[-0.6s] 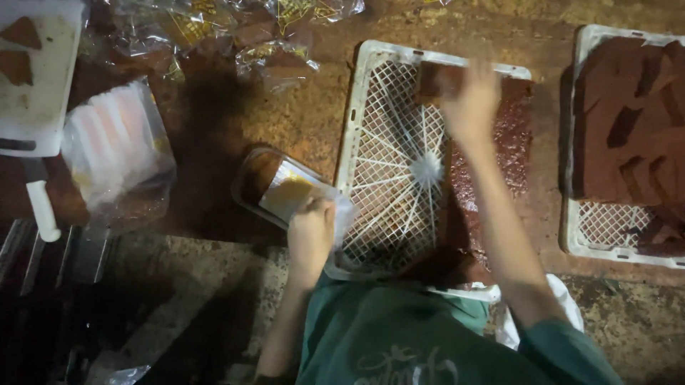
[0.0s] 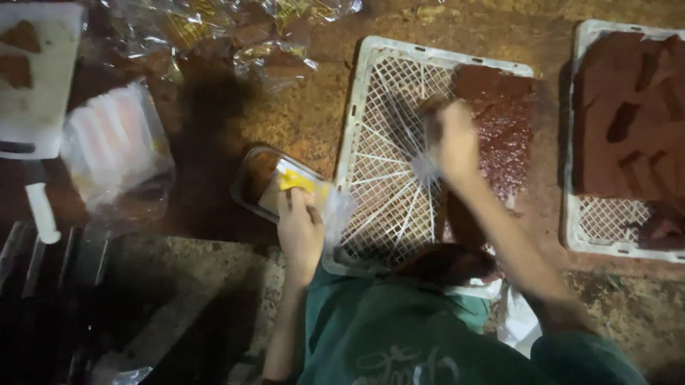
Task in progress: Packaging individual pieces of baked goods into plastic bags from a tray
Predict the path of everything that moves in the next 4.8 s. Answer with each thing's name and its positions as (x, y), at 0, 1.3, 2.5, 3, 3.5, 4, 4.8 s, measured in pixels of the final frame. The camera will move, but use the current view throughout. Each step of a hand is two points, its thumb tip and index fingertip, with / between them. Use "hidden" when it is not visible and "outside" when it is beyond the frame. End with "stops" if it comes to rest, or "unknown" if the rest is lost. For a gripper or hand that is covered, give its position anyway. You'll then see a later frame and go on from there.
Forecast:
triangular brown cake slice: (432, 111) (354, 208) hidden hidden hidden hidden hidden
triangular brown cake slice: hidden (398, 185) (375, 175) (335, 202) (423, 187) hidden hidden
dark brown cake slice: hidden hidden hidden hidden hidden (413, 249) (401, 207)
clear plastic bag with yellow print: hidden (281, 192) (309, 195) (295, 186) (420, 193) hidden hidden
left hand: (310, 207)/(307, 202) (347, 209)/(352, 180) (304, 202)/(303, 195) (337, 202)/(332, 172) (401, 234)/(411, 219) (331, 208)/(312, 219) (313, 206)/(307, 191)
right hand: (434, 122)/(441, 119) (354, 216)/(354, 212) (382, 184)/(395, 165) (342, 220)/(339, 209) (412, 186)/(408, 201) (423, 268)/(406, 258) (390, 223)/(392, 206)

